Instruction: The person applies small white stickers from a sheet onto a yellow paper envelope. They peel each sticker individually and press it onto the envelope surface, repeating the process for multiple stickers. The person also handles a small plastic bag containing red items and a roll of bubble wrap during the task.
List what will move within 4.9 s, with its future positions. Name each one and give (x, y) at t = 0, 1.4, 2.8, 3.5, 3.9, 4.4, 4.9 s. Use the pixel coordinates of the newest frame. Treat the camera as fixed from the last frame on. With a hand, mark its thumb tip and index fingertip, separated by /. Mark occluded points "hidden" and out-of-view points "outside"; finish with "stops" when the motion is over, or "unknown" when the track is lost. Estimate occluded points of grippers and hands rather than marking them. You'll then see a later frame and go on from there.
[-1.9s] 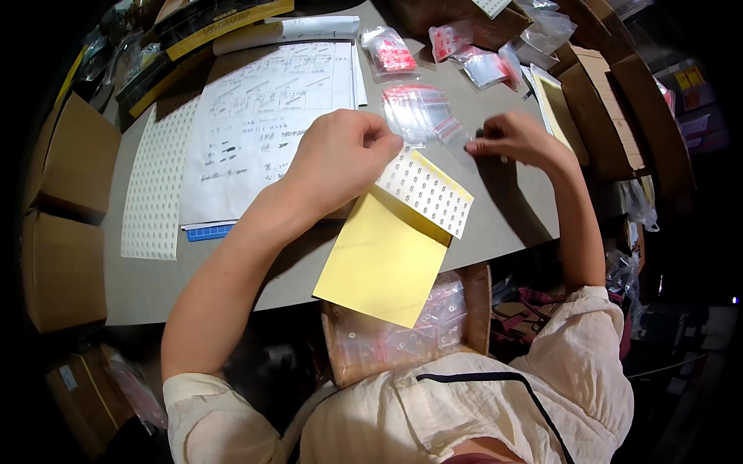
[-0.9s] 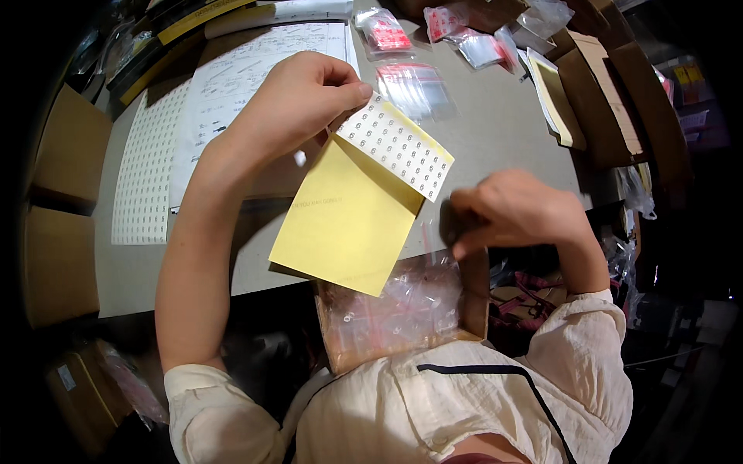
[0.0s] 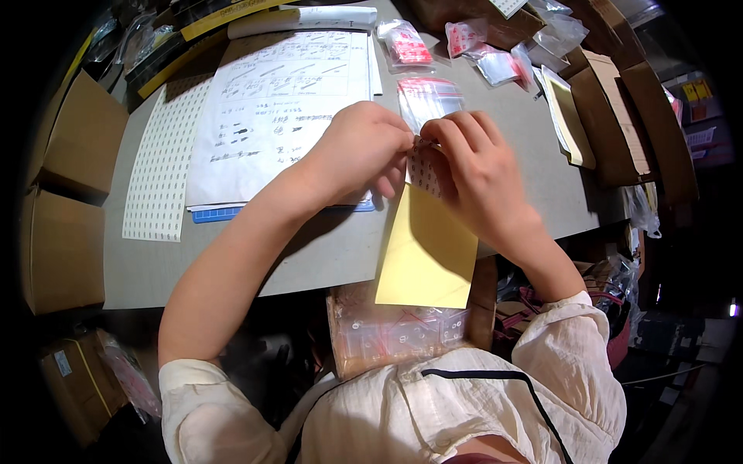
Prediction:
yellow-backed sheet of white stickers: (427, 232) (405, 223) (408, 199) (427, 178) (404, 170) (416, 192) (404, 211)
left hand: (411, 140)/(411, 157) (406, 122)/(397, 132) (387, 77)/(395, 95) (413, 104)/(419, 106) (394, 77)/(398, 76) (423, 133)/(409, 114) (413, 141)/(402, 137)
right hand: (437, 157)/(433, 137) (466, 113)/(465, 98) (438, 190)/(462, 97) (473, 107)/(450, 103) (487, 136)/(449, 115) (452, 127)/(445, 119) (446, 147)/(447, 133)

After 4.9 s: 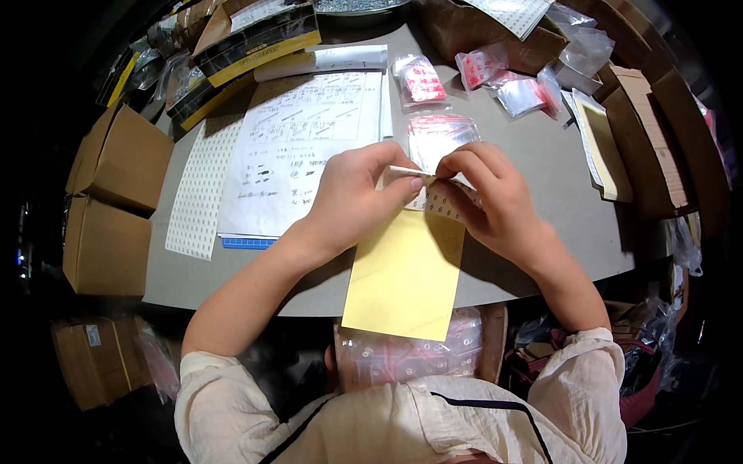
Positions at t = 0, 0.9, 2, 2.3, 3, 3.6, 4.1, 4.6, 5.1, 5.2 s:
yellow-backed sheet of white stickers: (406, 253) (406, 254) (368, 238) (386, 251) (391, 251) (390, 249) (384, 247) (381, 226) (396, 245) (398, 243)
small clear zip bag: hidden (465, 149) (444, 287) hidden hidden hidden hidden hidden hidden hidden
small clear zip bag: hidden hidden hidden hidden (476, 152) (490, 207) (490, 207) (463, 234) hidden hidden
small clear zip bag: hidden hidden hidden hidden hidden (460, 143) (484, 163) (434, 291) stops
left hand: (416, 184)/(409, 180) (417, 184)/(413, 176) (385, 157)/(382, 156) (405, 169)/(397, 167) (396, 168)/(387, 169) (396, 168)/(387, 168) (389, 164)/(378, 167) (377, 138)/(379, 145) (395, 153)/(393, 159) (397, 154)/(394, 160)
right hand: (452, 189)/(450, 175) (479, 159)/(495, 152) (474, 294)/(495, 253) (450, 199)/(453, 180) (489, 140)/(489, 134) (473, 135)/(475, 127) (496, 168)/(525, 166) (481, 266)/(483, 236) (471, 192)/(473, 171) (470, 195)/(472, 177)

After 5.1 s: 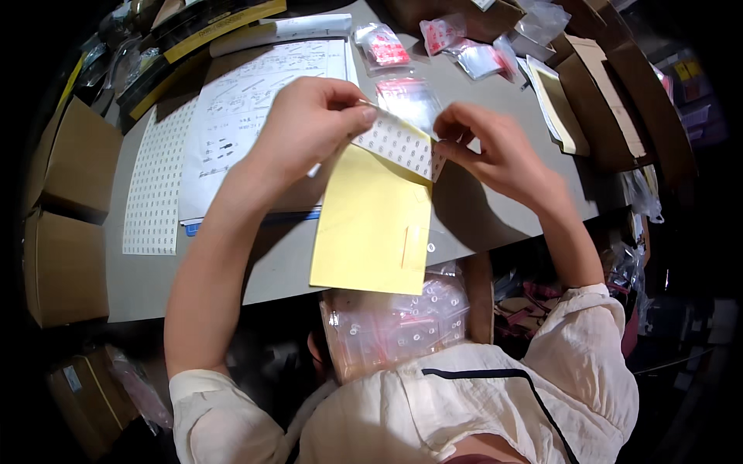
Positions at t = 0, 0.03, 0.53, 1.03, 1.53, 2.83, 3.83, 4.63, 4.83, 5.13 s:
yellow-backed sheet of white stickers: (376, 206) (377, 205) (371, 213) (374, 212) (381, 213) (361, 208) (341, 201) (411, 226) (403, 232) (402, 229)
small clear zip bag: (425, 247) (425, 247) (425, 247) (425, 247) (425, 247) (425, 247) (422, 296) hidden hidden hidden
left hand: (371, 111)/(366, 119) (372, 113)/(366, 120) (362, 125)/(349, 131) (365, 119)/(350, 130) (362, 123)/(347, 129) (348, 125)/(331, 132) (328, 105)/(322, 107) (395, 140)/(384, 156) stops
right hand: (447, 147)/(448, 127) (445, 151)/(446, 133) (432, 163)/(437, 153) (436, 157)/(441, 143) (442, 153)/(438, 143) (454, 122)/(460, 119) (469, 293)/(455, 258) (427, 148)/(420, 135) (437, 153)/(424, 141) (441, 114)/(443, 104)

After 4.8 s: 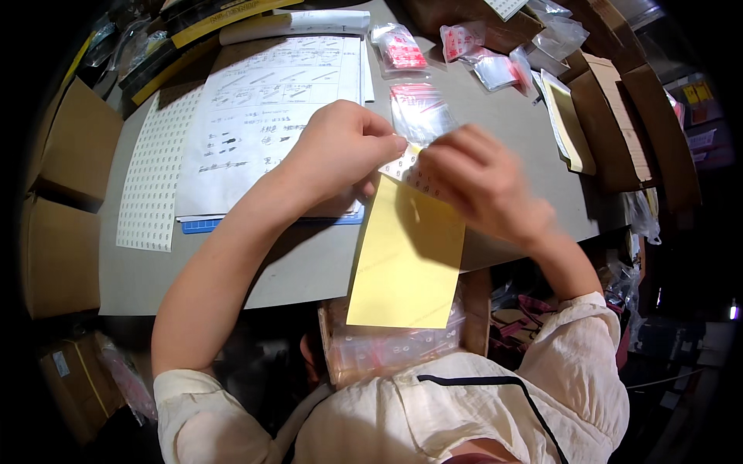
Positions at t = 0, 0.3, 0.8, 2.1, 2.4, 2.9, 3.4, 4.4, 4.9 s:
yellow-backed sheet of white stickers: (409, 244) (407, 240) (387, 243) (429, 231) (417, 243) (385, 250) (383, 247) (389, 216) (422, 230)
small clear zip bag: hidden (446, 131) (461, 172) hidden hidden hidden hidden hidden hidden
small clear zip bag: hidden hidden hidden hidden hidden (440, 117) (465, 144) hidden hidden
left hand: (402, 145)/(390, 163) (402, 147)/(392, 163) (384, 146)/(373, 157) (397, 140)/(398, 154) (394, 142)/(396, 157) (395, 144)/(390, 157) (395, 148)/(389, 156) (378, 102)/(379, 120) (438, 116)/(429, 130)
right hand: (449, 166)/(438, 152) (454, 124)/(457, 113) (449, 112)/(451, 100) (419, 150)/(416, 129) (417, 167)/(412, 150) (455, 102)/(455, 95) (443, 109)/(444, 99) (490, 217)/(491, 184) (480, 143)/(459, 138)

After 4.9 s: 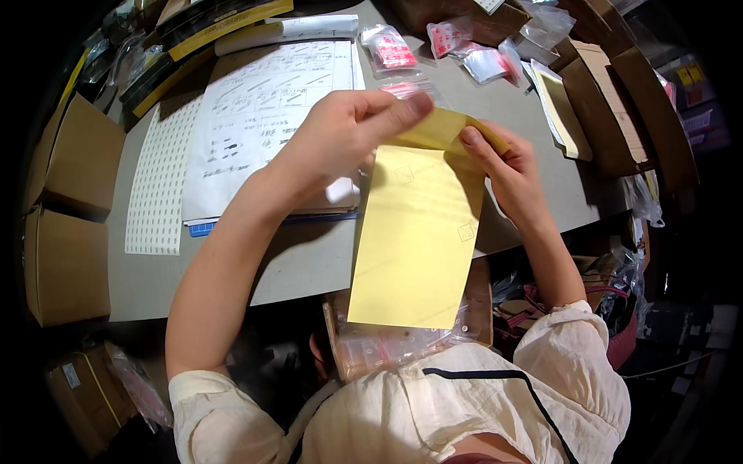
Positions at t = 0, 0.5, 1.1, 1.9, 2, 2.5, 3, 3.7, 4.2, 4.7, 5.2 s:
yellow-backed sheet of white stickers: (418, 220) (417, 221) (398, 223) (398, 237) (392, 237) (393, 233) (406, 227) (389, 169) (415, 202) (431, 242) (426, 249)
small clear zip bag: hidden hidden hidden hidden hidden (442, 132) (456, 143) hidden hidden hidden hidden
small clear zip bag: hidden hidden hidden hidden hidden hidden (430, 108) (461, 322) hidden hidden hidden
left hand: (424, 110)/(418, 125) (391, 112)/(416, 117) (415, 137)/(401, 137) (408, 137)/(382, 150) (403, 137)/(377, 151) (396, 144)/(375, 157) (388, 136)/(380, 138) (338, 74)/(341, 75) (383, 98)/(390, 105) (414, 157)/(408, 157) (416, 162)/(406, 169)
right hand: (468, 133)/(449, 130) (490, 165)/(459, 141) (447, 163)/(437, 140) (444, 159)/(439, 148) (455, 152)/(450, 139) (471, 140)/(473, 127) (440, 94)/(436, 78) (480, 298)/(505, 260) (479, 282)/(489, 284) (502, 193)/(506, 173) (445, 176)/(441, 165)

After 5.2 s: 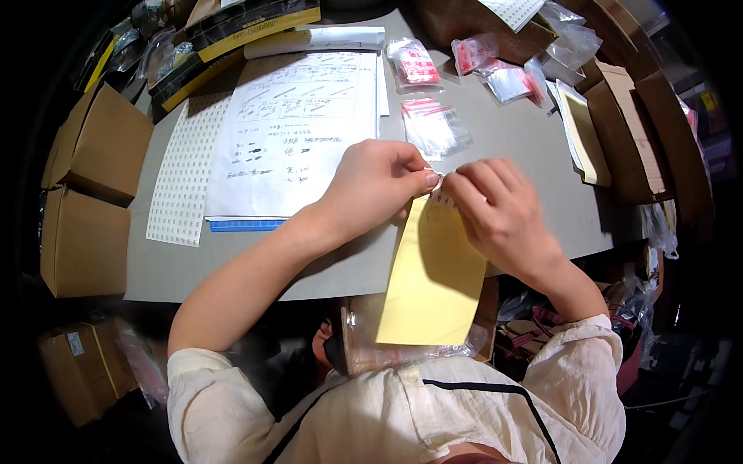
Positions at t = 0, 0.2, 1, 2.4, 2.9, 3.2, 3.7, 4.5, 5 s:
yellow-backed sheet of white stickers: (434, 264) (430, 257) (427, 262) (409, 274) (385, 267) (383, 265) (388, 262) (397, 230) (386, 247)
small clear zip bag: hidden hidden hidden hidden (443, 129) (471, 160) (487, 189) hidden hidden
small clear zip bag: hidden hidden hidden hidden hidden hidden (467, 139) (466, 287) (466, 287)
left hand: (433, 179)/(423, 185) (426, 175)/(415, 180) (426, 173)/(418, 179) (420, 164)/(415, 175) (421, 170)/(413, 175) (420, 171)/(411, 176) (422, 169)/(414, 175) (405, 121)/(402, 129) (424, 169)/(417, 159)
right hand: (460, 195)/(456, 185) (467, 161)/(466, 145) (461, 133)/(460, 122) (444, 188)/(438, 170) (446, 118)/(449, 115) (488, 171)/(509, 171) (482, 137)/(481, 122) (474, 206)/(474, 177) (457, 177)/(459, 163)

